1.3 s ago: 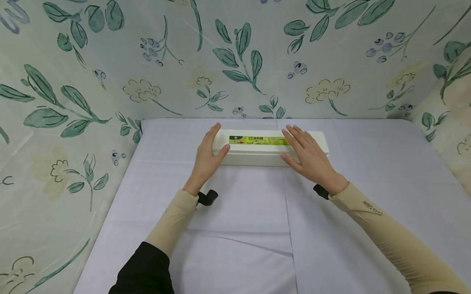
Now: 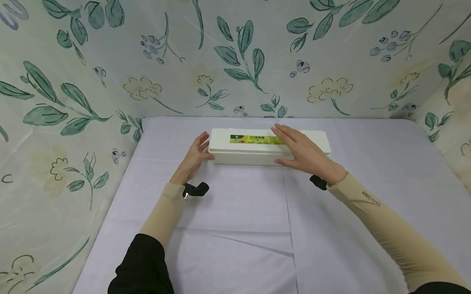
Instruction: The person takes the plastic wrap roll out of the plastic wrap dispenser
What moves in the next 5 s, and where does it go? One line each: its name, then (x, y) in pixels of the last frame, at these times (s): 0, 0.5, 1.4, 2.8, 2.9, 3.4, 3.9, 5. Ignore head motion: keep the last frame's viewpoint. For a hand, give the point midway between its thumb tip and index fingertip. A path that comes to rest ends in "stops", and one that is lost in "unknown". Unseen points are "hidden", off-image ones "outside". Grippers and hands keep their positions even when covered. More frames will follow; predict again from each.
left hand: (213, 145) (216, 147) (221, 146) (223, 145) unknown
right hand: (278, 145) (272, 146) (266, 145) stops

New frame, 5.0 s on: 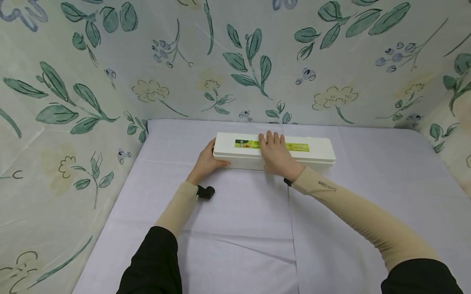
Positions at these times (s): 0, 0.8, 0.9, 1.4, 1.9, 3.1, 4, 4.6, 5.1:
white dispenser lid with green label: (274, 146) (274, 142) (275, 143) (274, 144) hidden (277, 140) (280, 137) (286, 137) (291, 138)

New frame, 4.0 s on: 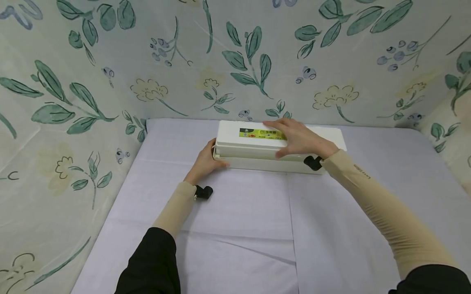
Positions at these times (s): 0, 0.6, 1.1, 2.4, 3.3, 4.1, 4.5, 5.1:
white dispenser lid with green label: (280, 136) (286, 137) (291, 137) (305, 140) (315, 141) (326, 141) (332, 142) (341, 144)
right hand: (274, 139) (279, 141) (284, 141) (297, 143) (306, 143) (317, 144) (323, 144) (331, 146)

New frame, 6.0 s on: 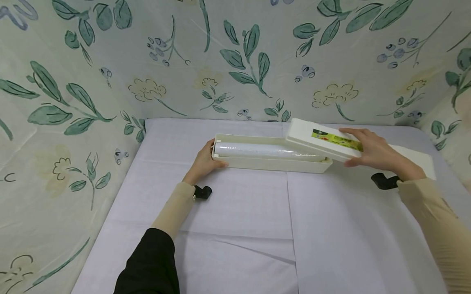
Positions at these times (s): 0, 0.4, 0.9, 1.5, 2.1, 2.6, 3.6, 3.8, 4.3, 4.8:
white dispenser lid with green label: (358, 146) (366, 149) (376, 152) (389, 157) (400, 161) (408, 165) (418, 173) (419, 175) (419, 179) (414, 182)
right hand: (346, 146) (354, 148) (364, 150) (375, 155) (386, 158) (393, 161) (405, 168) (405, 170) (406, 174) (402, 179)

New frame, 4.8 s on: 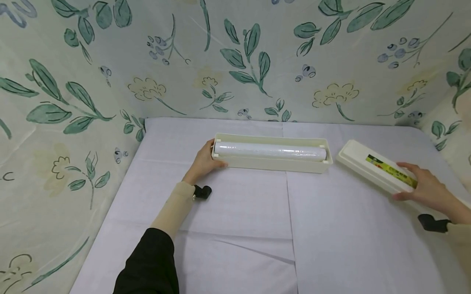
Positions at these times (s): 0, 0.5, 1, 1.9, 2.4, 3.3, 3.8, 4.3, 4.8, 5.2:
white dispenser lid with green label: (414, 183) (411, 186) (408, 188) (404, 189) stops
right hand: (402, 179) (400, 182) (396, 185) (394, 181) (384, 164) (352, 150) (339, 147) (330, 145) (318, 146) (307, 146)

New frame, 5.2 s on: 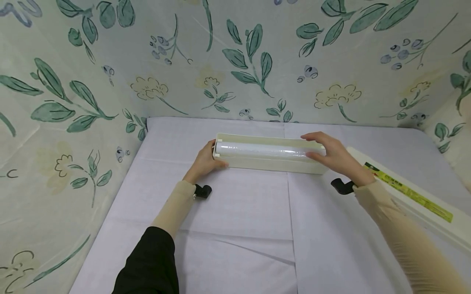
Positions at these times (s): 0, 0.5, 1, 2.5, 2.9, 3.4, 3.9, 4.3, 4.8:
right hand: (308, 147) (295, 148) (284, 149) (269, 150) (268, 150) (269, 148) (268, 147) stops

